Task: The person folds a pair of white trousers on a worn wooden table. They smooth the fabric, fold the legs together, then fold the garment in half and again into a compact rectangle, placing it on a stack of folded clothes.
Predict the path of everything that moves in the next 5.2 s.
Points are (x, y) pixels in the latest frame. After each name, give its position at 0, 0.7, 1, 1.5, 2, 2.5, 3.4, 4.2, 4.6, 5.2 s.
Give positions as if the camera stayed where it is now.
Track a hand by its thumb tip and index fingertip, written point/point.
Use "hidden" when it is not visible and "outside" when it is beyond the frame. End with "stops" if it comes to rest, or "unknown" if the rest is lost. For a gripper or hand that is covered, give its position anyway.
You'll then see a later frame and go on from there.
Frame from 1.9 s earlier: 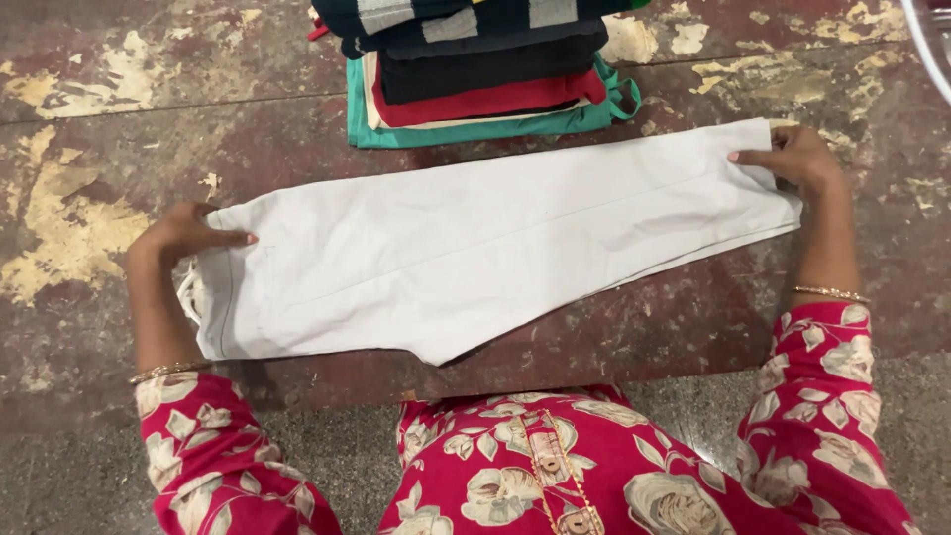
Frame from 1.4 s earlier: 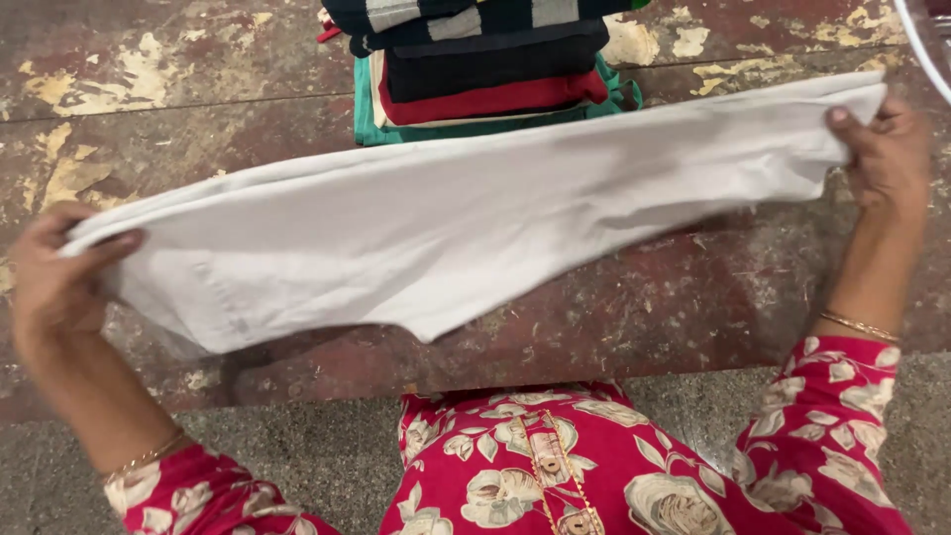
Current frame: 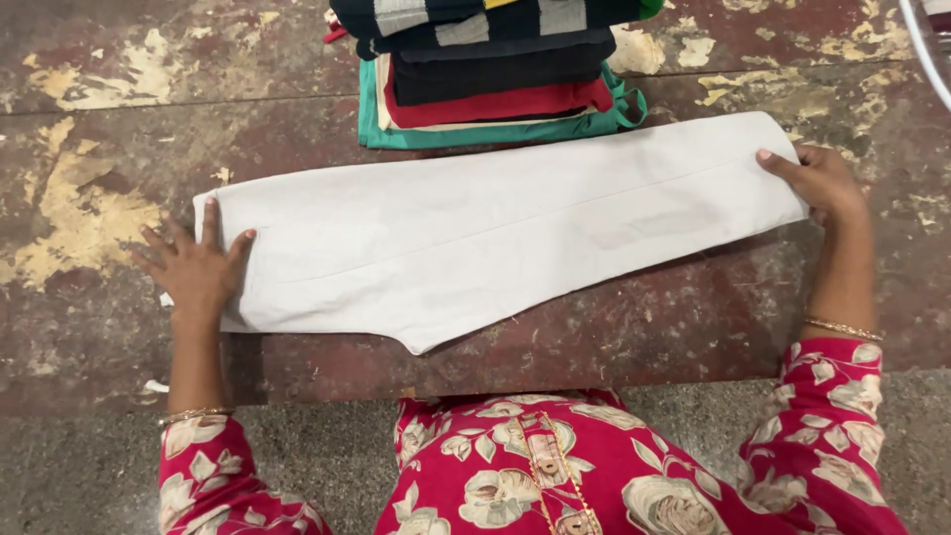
left hand: (251, 228)/(208, 196) (303, 224)/(267, 188) (372, 225)/(336, 179) (577, 265)/(577, 212) (213, 211)/(138, 196) (315, 229)/(274, 194) (424, 213)/(393, 167) (155, 310)/(164, 299) (60, 312)/(5, 278) (243, 244)/(195, 219)
right hand: (761, 158)/(770, 160) (764, 179)/(772, 172) (766, 180)/(775, 187) (572, 227)/(569, 183) (750, 165)/(791, 147) (693, 171)/(730, 134) (738, 162)/(760, 156) (760, 164)/(780, 159) (753, 170)/(774, 168) (778, 158)/(794, 155)

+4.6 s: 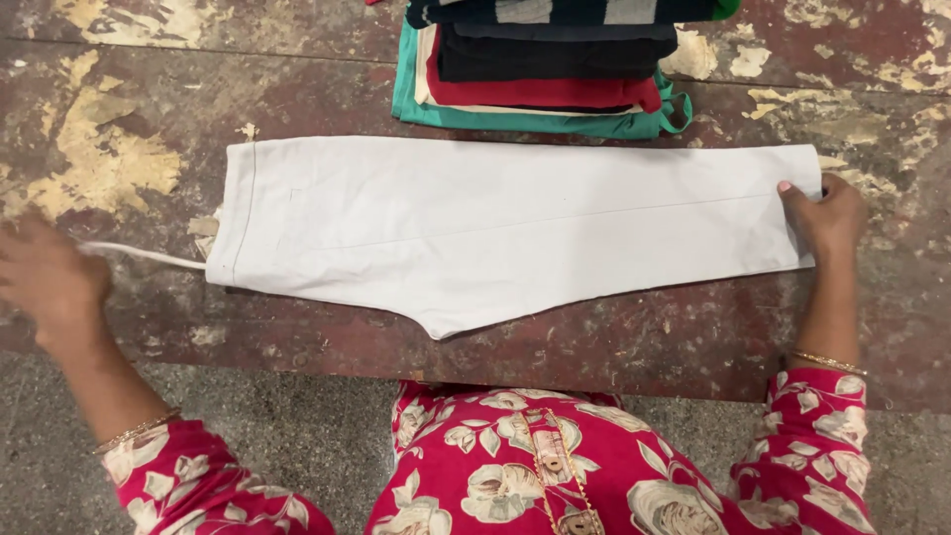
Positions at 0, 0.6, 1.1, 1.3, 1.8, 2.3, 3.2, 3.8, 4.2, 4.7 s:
left hand: (80, 258)/(29, 218) (267, 210)/(221, 179) (449, 231)/(441, 188) (331, 199)/(295, 161) (212, 215)/(204, 212) (237, 221)/(215, 194) (533, 179)/(548, 174) (558, 204)/(543, 174) (562, 193)/(552, 161) (556, 193)/(550, 175)
right hand: (784, 189)/(805, 189) (812, 179)/(828, 178) (682, 211)/(714, 172) (706, 206)/(735, 175) (778, 206)/(807, 185) (775, 215)/(811, 216) (653, 170)/(663, 134) (584, 282)/(595, 221) (647, 265)/(632, 216) (642, 277)/(617, 239)

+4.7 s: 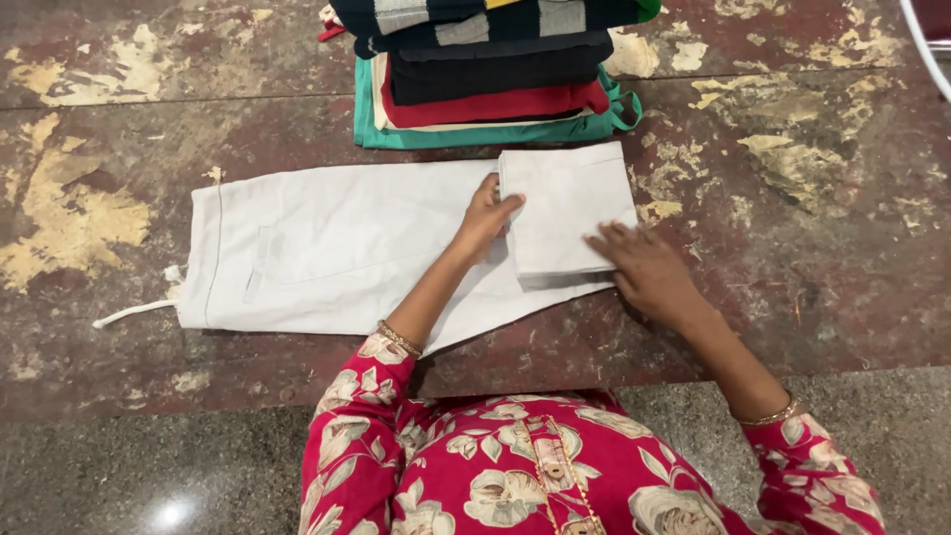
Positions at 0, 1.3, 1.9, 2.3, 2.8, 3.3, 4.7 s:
white drawstring trousers: (461, 245) (457, 242) (455, 243) (455, 243) (455, 242) (514, 237) (508, 237)
left hand: (523, 195)/(516, 178) (557, 299)/(564, 254) (520, 264)/(494, 212) (547, 278)/(527, 211) (523, 270)/(511, 214) (548, 307)/(539, 246) (262, 264)/(224, 261)
right hand: (615, 269)/(587, 234) (621, 182)/(634, 156) (561, 259)/(555, 208) (595, 188)/(622, 147) (607, 201)/(627, 196) (680, 194)/(713, 149) (603, 221)/(615, 183)

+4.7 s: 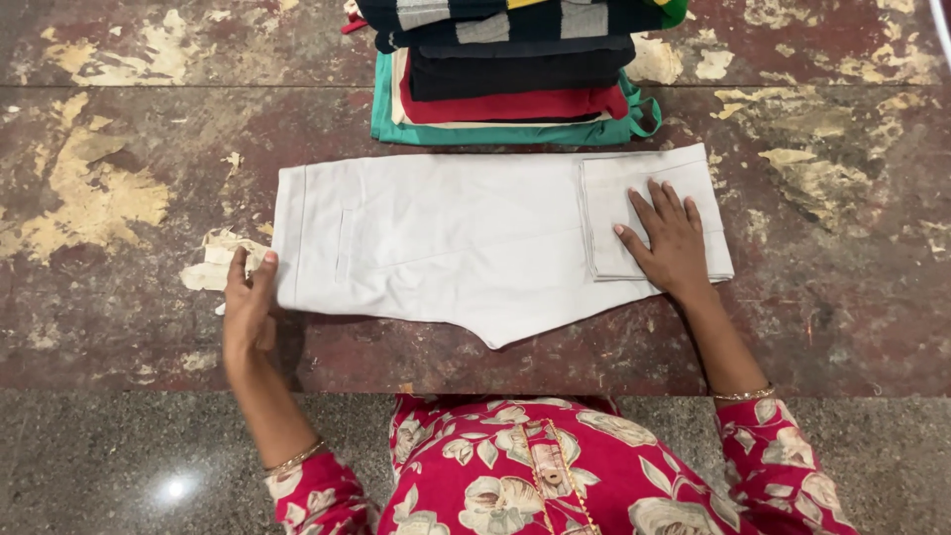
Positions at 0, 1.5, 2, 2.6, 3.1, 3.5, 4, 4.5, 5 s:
white drawstring trousers: (520, 239) (549, 237) (551, 235) (550, 239) (553, 241) (551, 240) (554, 241) (556, 240) (565, 232)
left hand: (275, 253)/(237, 248) (491, 280)/(512, 242) (479, 314)/(482, 247) (439, 254)/(432, 212) (481, 308)/(484, 282) (463, 309)/(465, 310) (512, 327)/(512, 294) (522, 308)/(518, 280) (478, 181)/(469, 150)
right hand: (618, 230)/(633, 192) (620, 227)/(636, 192) (580, 224)/(588, 184) (495, 267)/(490, 227) (572, 218)/(572, 199) (531, 198)/(529, 177) (536, 173)/(531, 166) (570, 173)/(580, 153) (605, 180)/(603, 150)

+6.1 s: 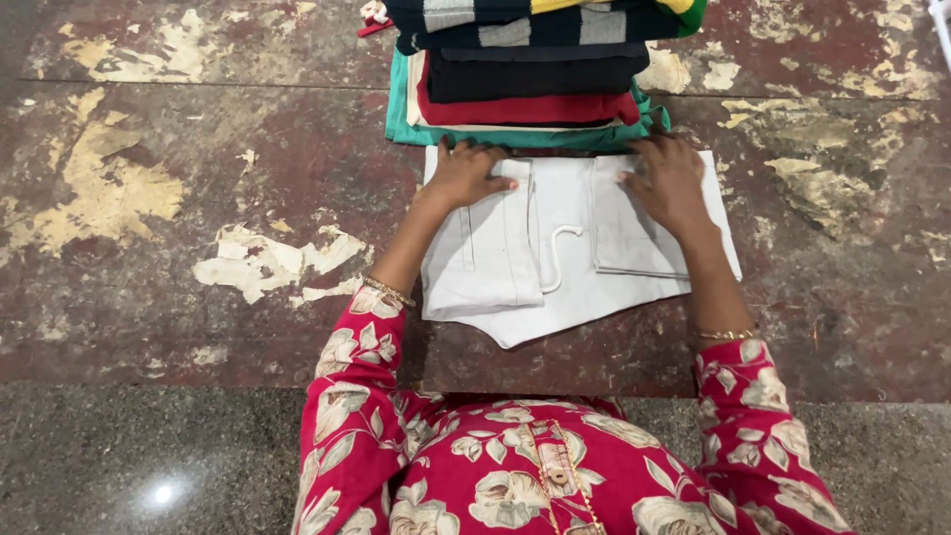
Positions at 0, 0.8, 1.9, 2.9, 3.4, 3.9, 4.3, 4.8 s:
left hand: (514, 188)/(501, 157) (544, 231)/(524, 167) (530, 326)/(513, 252) (526, 285)/(503, 224) (544, 286)/(528, 231) (572, 281)/(564, 219) (588, 286)/(594, 263) (580, 297)/(586, 246)
right hand: (623, 181)/(633, 144) (652, 198)/(675, 162) (508, 194)/(519, 161) (608, 197)/(626, 153) (583, 224)/(597, 181) (678, 185)/(684, 156) (610, 266)/(607, 224) (645, 258)/(637, 235)

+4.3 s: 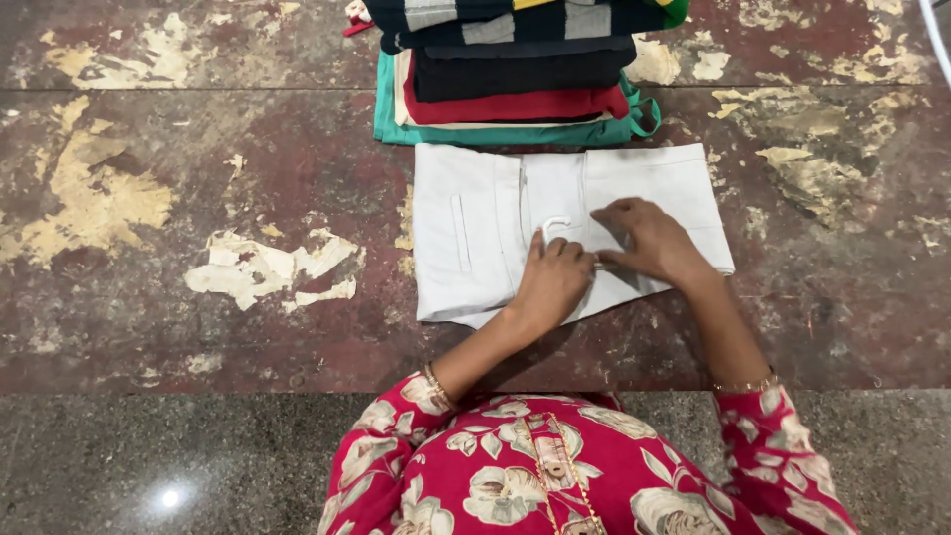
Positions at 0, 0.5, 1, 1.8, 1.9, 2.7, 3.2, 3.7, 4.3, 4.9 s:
white drawstring trousers: (562, 235) (566, 236) (566, 235) (566, 235) (567, 235) (569, 230) (550, 223) (573, 235) (509, 217) (513, 219)
left hand: (581, 275)/(587, 252) (574, 286)/(577, 234) (589, 299)/(589, 243) (616, 325)/(614, 260) (618, 325)/(615, 258) (537, 271)/(511, 218) (463, 198)/(462, 177) (450, 226)/(420, 190) (422, 209)/(387, 172) (566, 258)/(542, 202)
right hand: (603, 254)/(599, 212) (638, 244)/(629, 222) (617, 269)/(614, 239) (699, 222)/(740, 194) (694, 221)/(738, 191) (701, 169)/(700, 149) (614, 136)/(612, 108) (730, 191)/(738, 170) (652, 197)/(671, 170) (635, 198)/(652, 186)

